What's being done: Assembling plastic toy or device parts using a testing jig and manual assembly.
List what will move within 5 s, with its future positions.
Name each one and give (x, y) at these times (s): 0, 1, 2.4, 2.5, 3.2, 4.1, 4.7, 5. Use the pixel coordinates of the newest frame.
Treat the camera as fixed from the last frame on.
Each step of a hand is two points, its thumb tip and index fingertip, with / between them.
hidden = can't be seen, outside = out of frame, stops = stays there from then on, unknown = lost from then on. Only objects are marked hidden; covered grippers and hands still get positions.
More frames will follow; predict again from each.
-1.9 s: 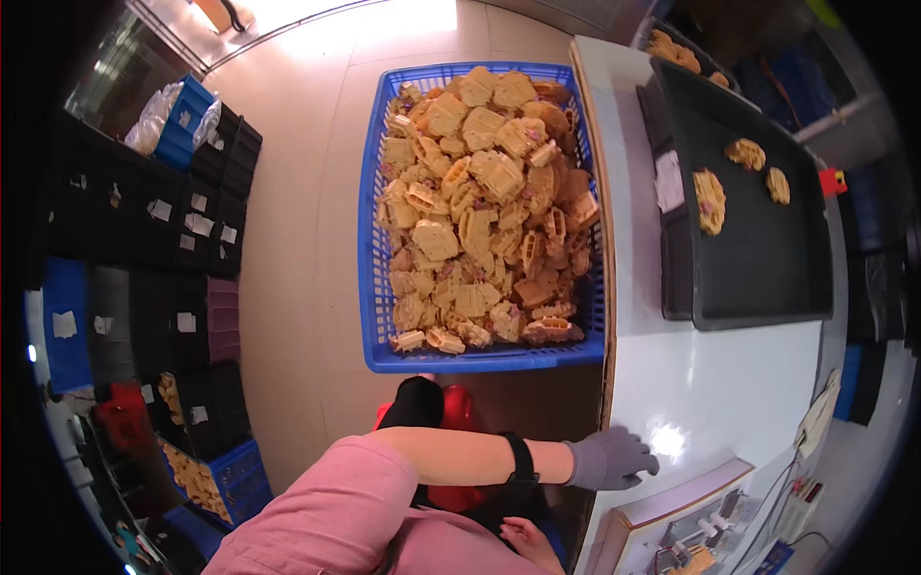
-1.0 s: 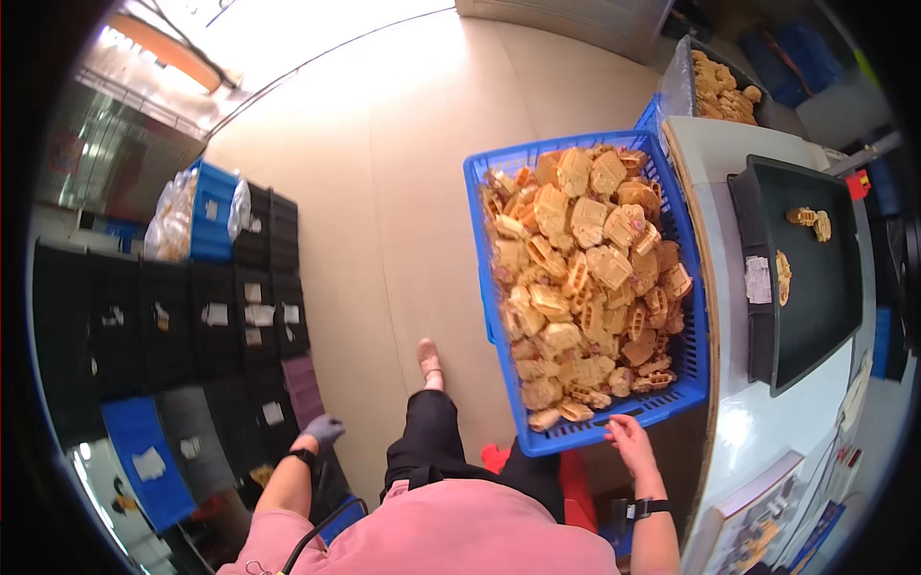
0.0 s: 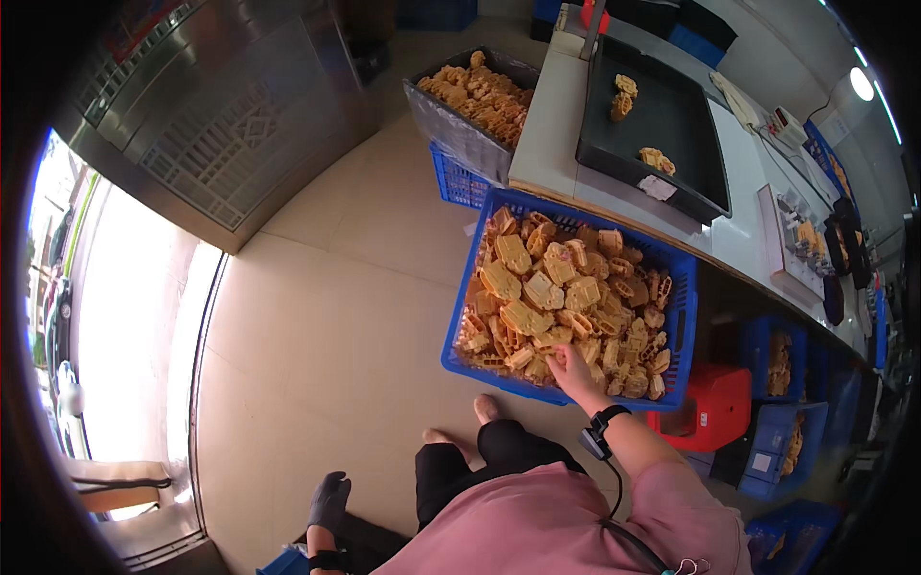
blue slotted crate full of yellow plastic parts: (570, 302) (562, 317) (618, 320) (618, 317) (613, 320) (615, 318) (615, 325) (613, 311)
left hand: (347, 482)/(342, 474) (526, 210)/(554, 206) (535, 204)/(556, 224) (530, 205)/(551, 226) (536, 254)/(541, 261) (533, 249)/(532, 255) (523, 256)/(534, 263) (493, 261)/(511, 268)
right hand: (547, 358)/(556, 347) (458, 373)/(456, 386) (527, 374)/(526, 364) (525, 369)/(523, 360) (525, 366)/(518, 356) (518, 351)/(509, 348) (467, 373)/(456, 375) (379, 426)/(373, 426)

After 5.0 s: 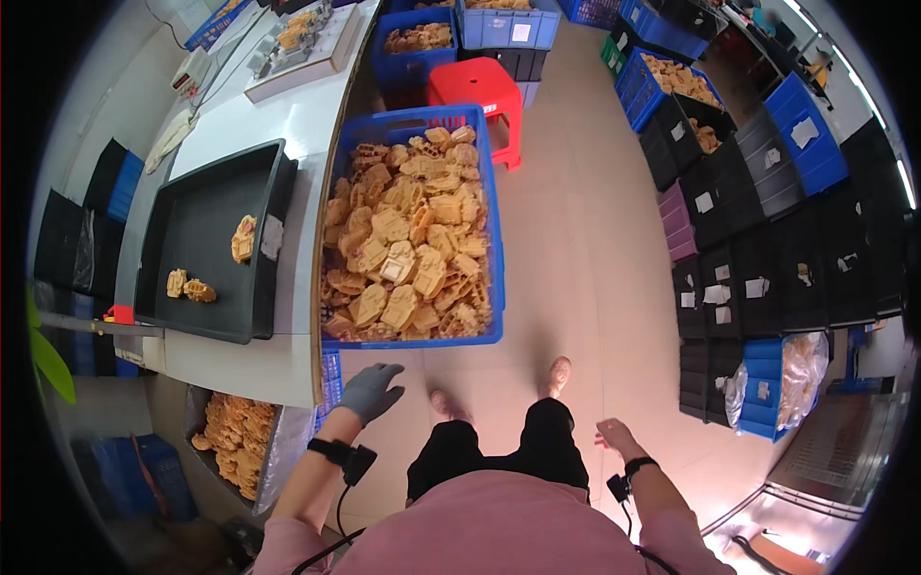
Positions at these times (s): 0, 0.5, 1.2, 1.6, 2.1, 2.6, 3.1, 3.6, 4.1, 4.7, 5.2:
left hand: (398, 392)/(398, 370) (517, 371)/(508, 351) (565, 307)/(557, 295) (573, 311)/(563, 297) (583, 306)/(569, 296) (602, 310)/(587, 306) (501, 266)/(487, 277) (502, 246)/(495, 264) (482, 188)/(477, 206) (484, 198)/(481, 212) (529, 213)/(526, 225)
right hand: (592, 422)/(593, 425) (652, 395)/(649, 398) (614, 273)/(615, 277) (578, 257)/(579, 258) (568, 261)/(570, 260) (590, 250)/(585, 250) (681, 217)/(682, 220) (612, 130)/(613, 135) (515, 76)/(514, 80) outside (459, 46)/(457, 50)

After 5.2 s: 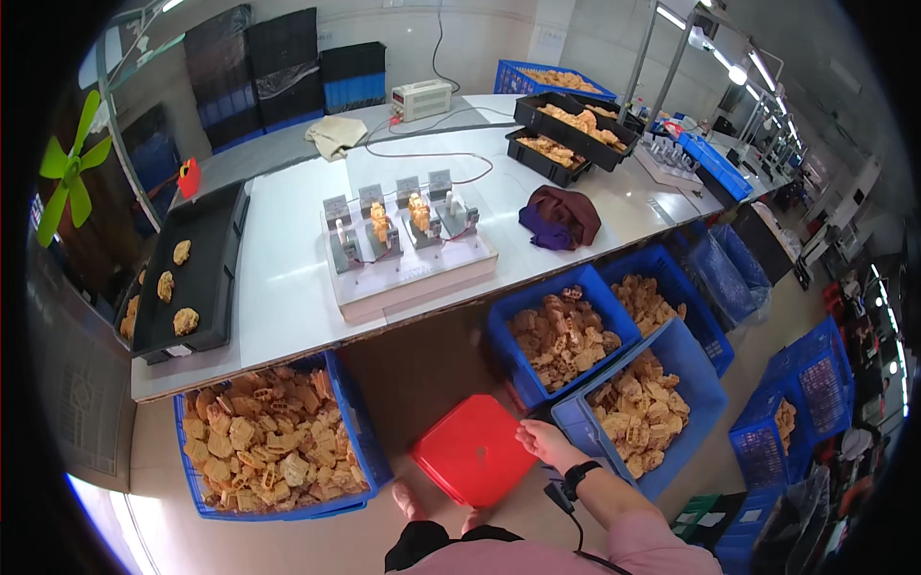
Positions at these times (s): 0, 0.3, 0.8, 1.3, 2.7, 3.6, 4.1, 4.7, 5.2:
red plastic stool: (475, 450) (475, 450) (475, 450) (475, 450) (454, 418) hidden hidden hidden hidden
left hand: (334, 545)/(333, 541) (330, 562)/(331, 559) outside (268, 525)/(269, 520) (309, 352)/(293, 333) (294, 372)/(286, 344) (294, 369)/(277, 351) (301, 352)/(284, 338) (307, 332)/(292, 318)
right hand: (526, 422)/(521, 421) (509, 446)/(505, 449) (496, 451)/(495, 453) (525, 468)/(526, 470) (486, 384)/(481, 376) (503, 426)/(511, 428) (478, 429)/(485, 427) (462, 431)/(465, 425) (442, 418)/(440, 409)

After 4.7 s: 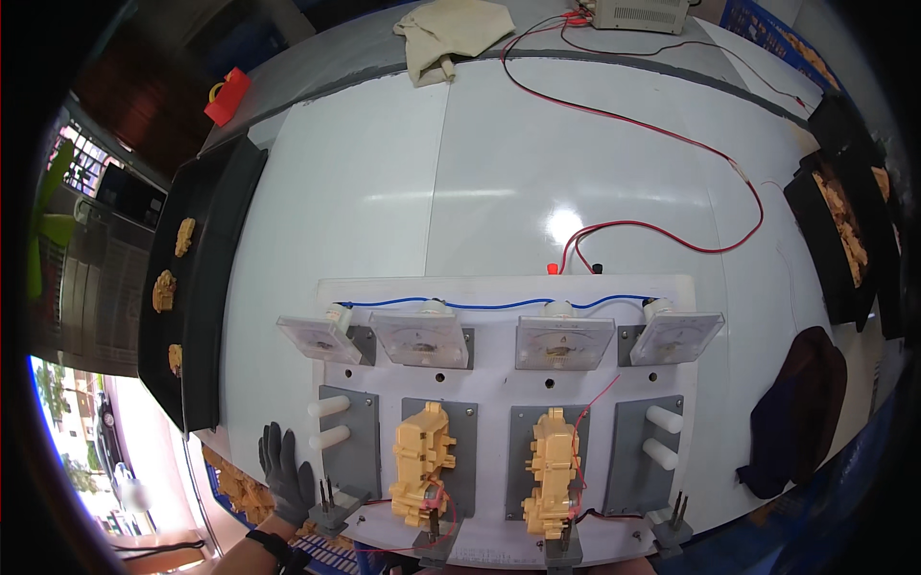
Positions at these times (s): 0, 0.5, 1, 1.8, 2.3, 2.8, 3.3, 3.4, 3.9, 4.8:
left hand: (306, 465)/(286, 432) (312, 451)/(293, 421) (315, 435)/(297, 404) (309, 431)/(291, 401) (309, 429)/(291, 401) (342, 485)/(328, 458) (345, 488)/(330, 461) (351, 487)/(336, 462) unknown
right hand: (512, 511)/(521, 502) (501, 484)/(504, 472) (530, 506)/(524, 496) outside (580, 556)/(583, 553) (561, 522)/(560, 516) (459, 519)/(462, 518) stops

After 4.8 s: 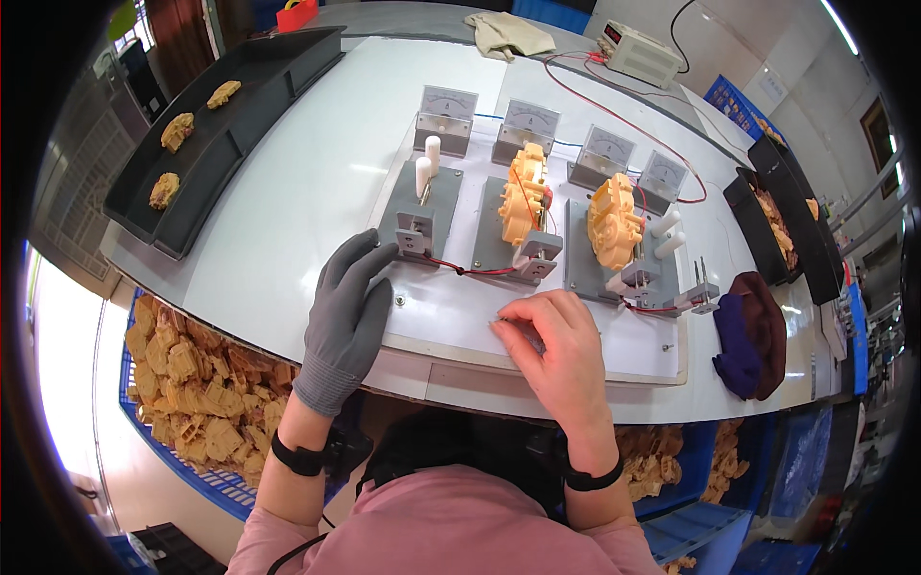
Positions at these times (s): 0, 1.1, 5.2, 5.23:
right hand: (500, 328)/(513, 320) (502, 326)/(513, 320) (508, 304)/(550, 246) (508, 303)/(550, 245)

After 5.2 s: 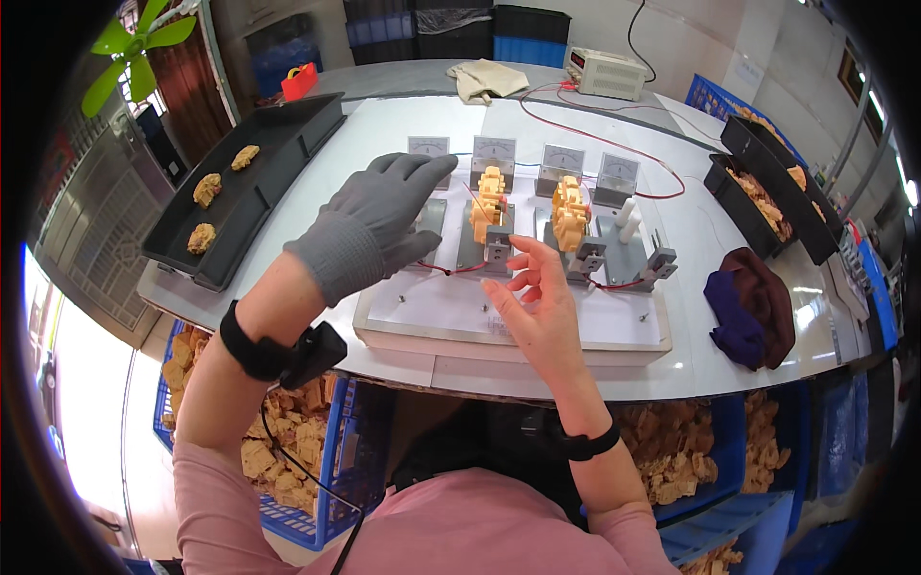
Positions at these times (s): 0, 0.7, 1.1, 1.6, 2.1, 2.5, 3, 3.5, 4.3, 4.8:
yellow plastic gearbox with red wire: (488, 203) (484, 181) (557, 375) (747, 540) hidden hidden hidden hidden hidden hidden
left hand: (428, 231)/(451, 151) (466, 176)/(487, 158) (502, 378)/(556, 325) (365, 327)/(374, 294) (362, 328)/(363, 309) (345, 309)/(356, 304) (340, 316)/(352, 307) stops
right hand: (485, 292)/(513, 241) (475, 293)/(491, 249) (550, 396)/(582, 355) (752, 543)/(745, 539) (791, 440)/(794, 431) (577, 318)/(579, 308) (575, 320)/(580, 313) stops

